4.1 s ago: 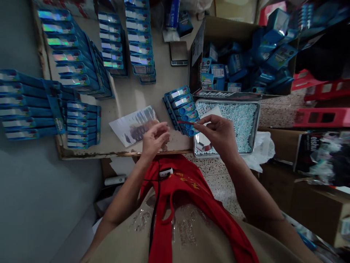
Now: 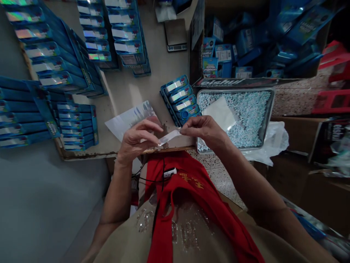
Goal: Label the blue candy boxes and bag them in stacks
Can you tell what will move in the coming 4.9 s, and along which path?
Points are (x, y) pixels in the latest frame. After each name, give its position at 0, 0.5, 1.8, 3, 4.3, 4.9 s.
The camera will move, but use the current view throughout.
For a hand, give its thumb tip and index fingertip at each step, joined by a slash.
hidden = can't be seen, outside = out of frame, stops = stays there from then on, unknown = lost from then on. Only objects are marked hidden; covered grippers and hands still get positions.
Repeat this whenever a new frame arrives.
holographic sticker strip: (170, 136) (188, 119) (188, 125) (178, 139) (193, 129) (181, 134)
left hand: (159, 145)/(159, 142) (185, 110)/(181, 113) (184, 122)/(185, 126) (190, 127)/(183, 131) (195, 133)/(192, 124) (179, 135)/(175, 137)
right hand: (179, 132)/(183, 134) (195, 117)/(199, 124) (190, 125)/(189, 128) (189, 130)/(192, 133) (190, 128)/(201, 132) (186, 139)/(186, 133)

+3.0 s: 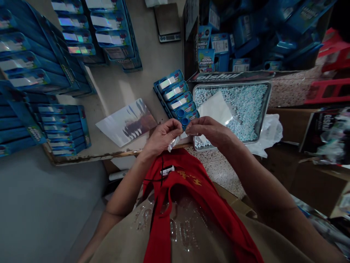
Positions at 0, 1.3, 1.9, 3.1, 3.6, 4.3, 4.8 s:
holographic sticker strip: (174, 142) (190, 131) (177, 136) (93, 162) (94, 150) (98, 158) (107, 155)
left hand: (186, 130)/(179, 132) (191, 135)/(189, 125) (175, 138)/(171, 139) (82, 159)/(88, 156) (95, 144)/(81, 162) (89, 146)/(99, 156) (103, 158)/(105, 158)
right hand: (185, 132)/(188, 135) (187, 130)/(198, 134) (183, 141)/(182, 134) (121, 147)/(121, 142) (100, 154)/(106, 148) (104, 158)/(106, 156) (114, 151)/(115, 152)

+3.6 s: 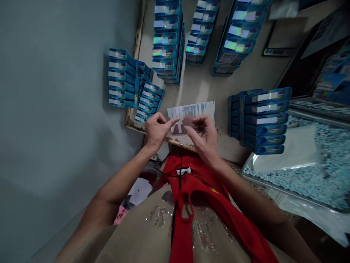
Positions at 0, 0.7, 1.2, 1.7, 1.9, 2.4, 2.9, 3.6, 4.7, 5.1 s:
holographic sticker strip: (180, 122) (175, 129) (182, 130) (183, 129) (182, 129) (182, 130) (184, 129) (181, 124) (199, 133) (196, 136)
left hand: (179, 118)/(164, 126) (180, 117)/(176, 128) (181, 130)/(179, 132) (184, 130)/(181, 132) (183, 130)/(181, 131) (183, 130)/(180, 131) (186, 131)/(183, 131) (180, 125)/(174, 128) (196, 136)/(197, 134) (194, 136)/(196, 135)
right hand: (188, 126)/(192, 124) (178, 131)/(177, 131) (188, 129)/(187, 131) (185, 131)/(184, 132) (184, 131)/(184, 131) (183, 132)/(182, 132) (190, 130)/(187, 134) (187, 130)/(185, 120) (198, 131)/(201, 138) (198, 134)/(200, 141)

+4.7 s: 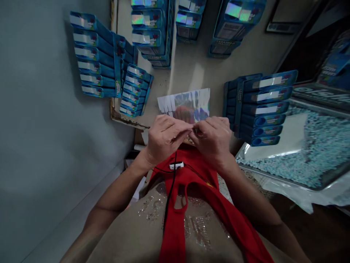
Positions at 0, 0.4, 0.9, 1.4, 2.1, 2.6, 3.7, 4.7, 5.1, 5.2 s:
holographic sticker strip: (192, 128) (189, 131) (190, 128) (189, 134) (186, 137) (203, 130) (219, 134) (257, 121) (260, 117) (259, 117)
left hand: (189, 131)/(190, 129) (187, 131)/(189, 130) (184, 128)/(186, 130) (189, 131)/(184, 133) (181, 130)/(177, 133) (192, 126)/(181, 104) (216, 135)/(215, 115) (247, 121)/(229, 105) (253, 118)/(234, 101) (253, 117)/(235, 101)
right hand: (191, 125)/(194, 132) (192, 128)/(194, 135) (192, 128)/(192, 131) (194, 135)/(189, 133) (196, 142)/(190, 144) (207, 131)/(204, 132) (220, 137)/(218, 135) (274, 115)/(287, 112) (274, 113)/(287, 103) (274, 113)/(287, 103)

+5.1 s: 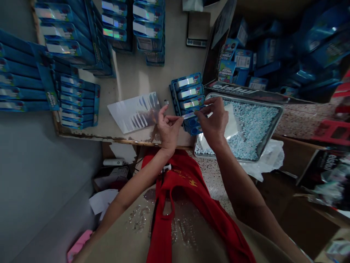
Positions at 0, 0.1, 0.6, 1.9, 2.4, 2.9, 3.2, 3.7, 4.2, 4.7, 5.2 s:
holographic sticker strip: hidden hidden hidden hidden (141, 127) (172, 129) (182, 134) (183, 134) (190, 127) (192, 123) (192, 122)
left hand: (184, 116)/(168, 105) (184, 116)/(169, 105) (184, 114)/(170, 104) (144, 131)/(140, 120) (140, 138)/(143, 128) (147, 117)/(165, 126) (169, 120)/(172, 128) (176, 123)/(178, 135) (185, 128)/(182, 130) (188, 122)/(186, 127) (180, 119)/(178, 122)
right hand: (198, 110)/(204, 102) (198, 110)/(203, 102) (198, 108)/(209, 105) (160, 116)/(154, 104) (146, 126)/(148, 131) (176, 133)/(180, 136) (188, 140)/(191, 141) (193, 139)/(195, 141) (199, 126)/(199, 128) (200, 119)/(200, 123) (201, 117)/(207, 117)

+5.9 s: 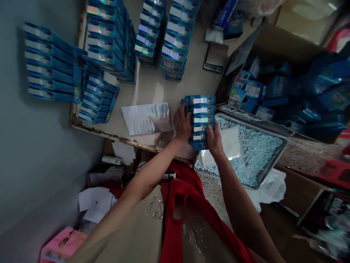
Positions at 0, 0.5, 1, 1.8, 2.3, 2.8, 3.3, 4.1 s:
holographic sticker strip: hidden hidden hidden hidden hidden (142, 131) (168, 151) (192, 145)
left hand: (189, 113)/(186, 104) (195, 96)/(198, 95) (139, 108)/(139, 105) (138, 113)/(137, 113) (136, 112)/(137, 113) (135, 110)/(136, 109) (166, 151)/(164, 147) (193, 146)/(184, 145)
right hand: (208, 125)/(208, 118) (208, 127)/(208, 121) (181, 147)/(183, 141) (145, 114)/(142, 110) (141, 117)/(139, 110) (143, 133)/(145, 135) (172, 153)/(174, 157) (201, 144)/(201, 146)

